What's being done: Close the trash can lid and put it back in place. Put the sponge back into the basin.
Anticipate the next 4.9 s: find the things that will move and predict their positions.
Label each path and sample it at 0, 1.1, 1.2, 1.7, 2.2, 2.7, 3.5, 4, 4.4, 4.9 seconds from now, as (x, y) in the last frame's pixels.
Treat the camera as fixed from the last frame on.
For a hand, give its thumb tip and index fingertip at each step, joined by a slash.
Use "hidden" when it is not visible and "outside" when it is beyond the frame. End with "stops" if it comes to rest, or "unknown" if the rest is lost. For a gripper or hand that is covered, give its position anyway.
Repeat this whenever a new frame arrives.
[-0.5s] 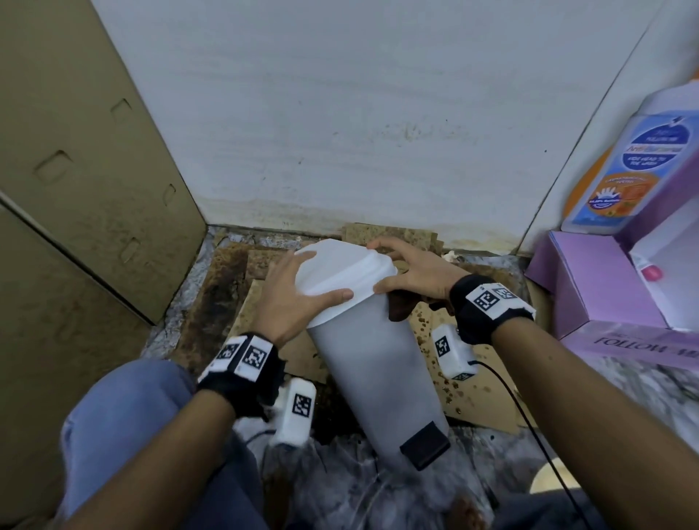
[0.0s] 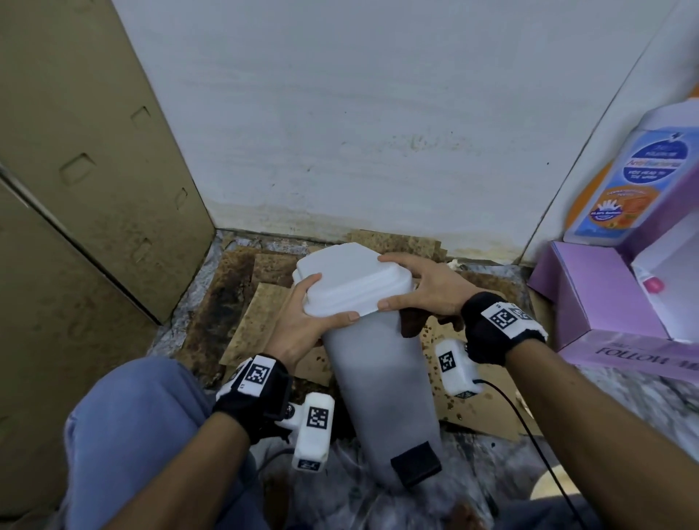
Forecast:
grey pedal trash can with white lid: (371, 350) (388, 275) (388, 278) (384, 292) (382, 293) stops
dark brown sponge: (413, 321) (423, 311) (422, 321) (423, 356) (426, 336) (425, 286) (541, 302) (696, 433) (653, 528) outside
left hand: (356, 313)/(325, 272) (381, 294)/(370, 244) (373, 305)/(365, 253) (368, 340)/(362, 271) (365, 321)/(357, 265) (415, 274)/(427, 268) (503, 323)/(515, 295) (666, 424)/(673, 406) (629, 507)/(632, 495) (582, 525)/(597, 518)
right hand: (378, 305)/(377, 258) (405, 294)/(426, 251) (402, 303)/(424, 258) (400, 336)/(418, 278) (412, 313)/(433, 274) (414, 244)/(428, 207) (565, 317)/(571, 286) outside outside outside

